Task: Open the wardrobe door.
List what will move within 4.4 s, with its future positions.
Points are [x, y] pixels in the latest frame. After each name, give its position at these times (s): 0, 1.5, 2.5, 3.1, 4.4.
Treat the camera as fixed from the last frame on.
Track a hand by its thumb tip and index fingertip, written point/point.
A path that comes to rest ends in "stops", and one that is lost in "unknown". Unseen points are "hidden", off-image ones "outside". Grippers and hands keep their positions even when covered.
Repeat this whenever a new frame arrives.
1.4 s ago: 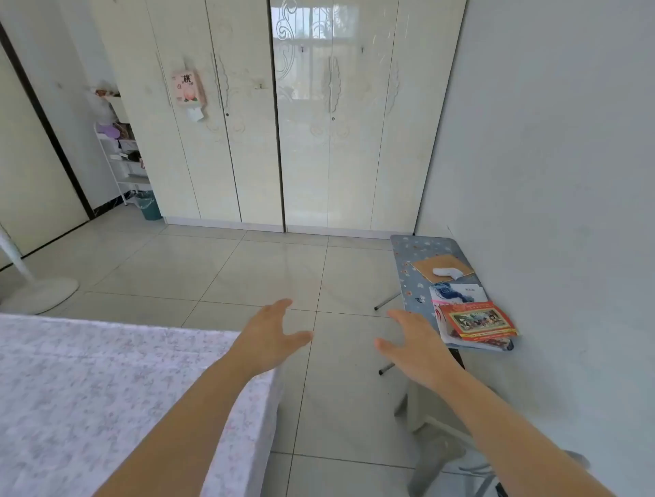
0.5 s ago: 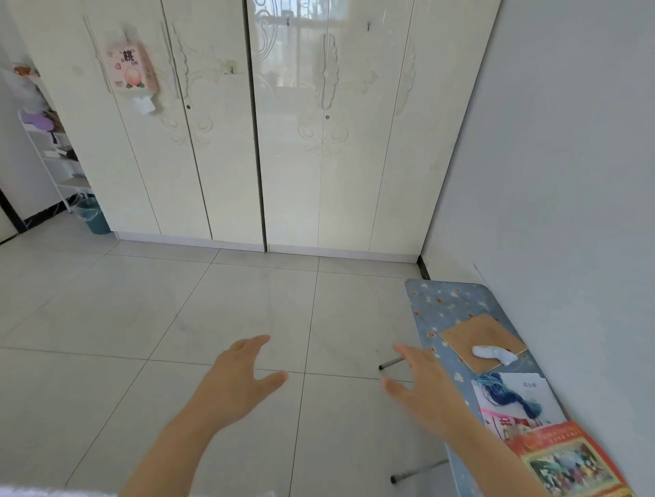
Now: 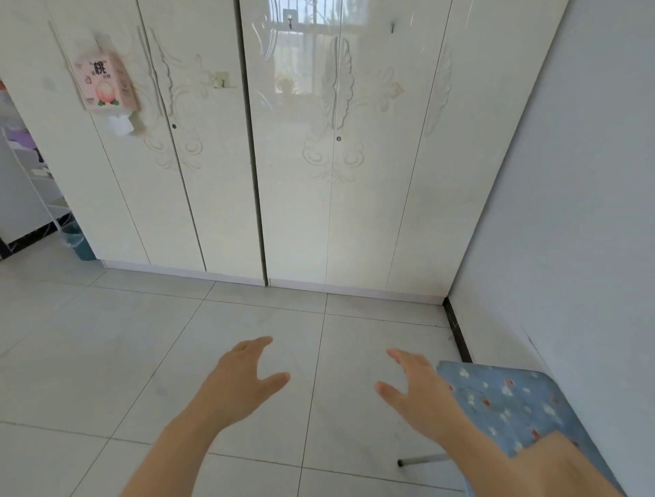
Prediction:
cream wardrobe door with keyhole: [380, 123] [380, 123] [380, 123] [370, 65] [420, 46]
left hand: [287, 367]/[271, 328] [311, 150]/[309, 143] [323, 93]/[326, 78] [324, 96]/[333, 79] [420, 95]/[428, 71]
right hand: [377, 379]/[387, 343] [334, 160]/[342, 155] [339, 86]/[353, 76] [347, 74]/[347, 79] [418, 63]/[431, 44]

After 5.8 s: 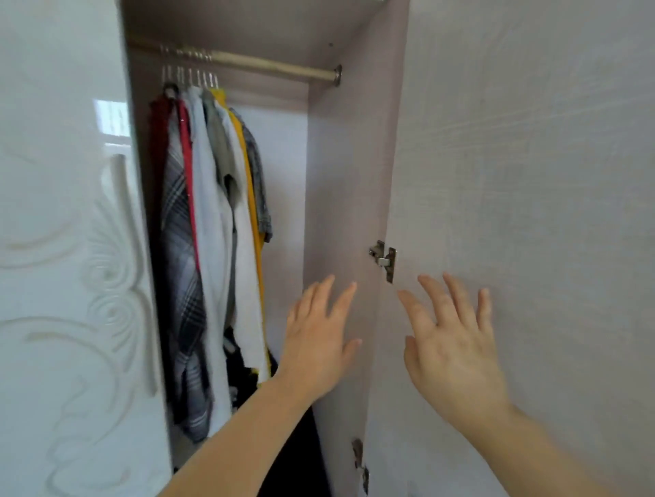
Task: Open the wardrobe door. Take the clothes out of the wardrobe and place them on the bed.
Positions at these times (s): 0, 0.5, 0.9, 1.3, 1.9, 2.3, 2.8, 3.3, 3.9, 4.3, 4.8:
cream wardrobe door without keyhole: [67, 246] [67, 246] outside outside outside hidden hidden hidden outside stops
dark red ribbed sweater on white hanger: [160, 154] [160, 154] [160, 154] [160, 154] [160, 154] [160, 154] [160, 154] [160, 154] [160, 154] [141, 183] [169, 170]
left hand: [361, 329]/[350, 271] [139, 324]/[102, 269] [133, 281]/[102, 238] [62, 317]/[22, 272] unknown
right hand: [422, 352]/[414, 299] [193, 336]/[187, 291] [164, 288]/[163, 245] [96, 286]/[84, 229] unknown

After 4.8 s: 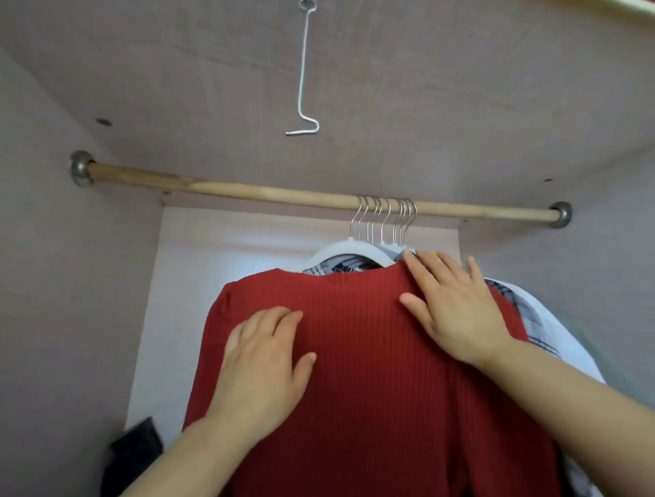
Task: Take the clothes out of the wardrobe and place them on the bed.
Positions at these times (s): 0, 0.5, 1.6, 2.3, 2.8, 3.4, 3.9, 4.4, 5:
dark red ribbed sweater on white hanger: [368, 389] [349, 362] hidden hidden hidden hidden hidden hidden hidden
left hand: [313, 351]/[301, 307] [312, 265]/[315, 246] outside unknown
right hand: [398, 289]/[406, 254] [371, 259]/[367, 238] outside/[199, 490] unknown

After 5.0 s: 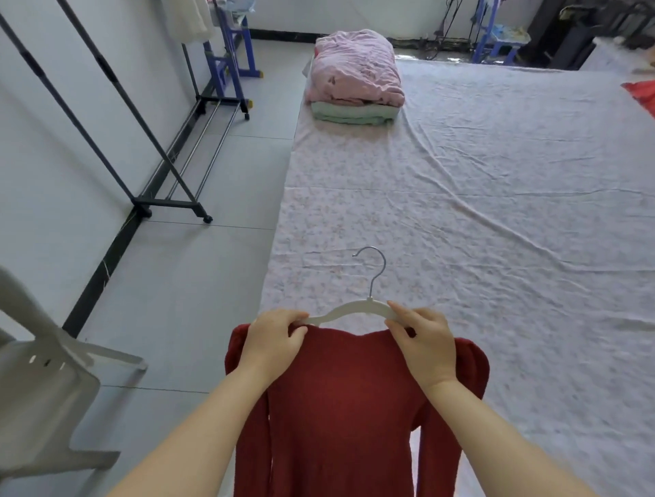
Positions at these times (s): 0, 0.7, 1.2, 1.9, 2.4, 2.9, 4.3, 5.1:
dark red ribbed sweater on white hanger: [348, 420] [342, 403] stops
left hand: [302, 323]/[306, 308] [338, 331]/[339, 306] [448, 459]/[475, 426] unknown
right hand: [387, 322]/[388, 300] [393, 356]/[400, 330] outside unknown

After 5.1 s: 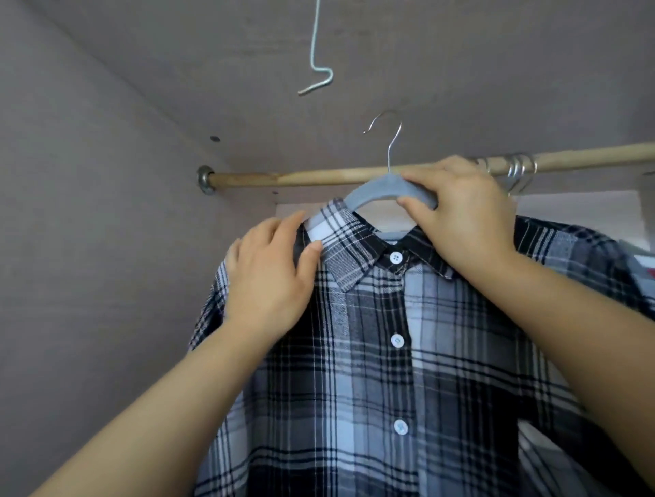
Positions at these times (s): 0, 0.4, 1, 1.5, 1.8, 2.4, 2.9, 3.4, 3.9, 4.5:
plaid shirt on gray hanger: [399, 379] outside hidden hidden hidden hidden hidden hidden hidden hidden
left hand: [313, 235]/[299, 206] outside unknown
right hand: [400, 191]/[396, 167] [208, 447]/[208, 409] unknown

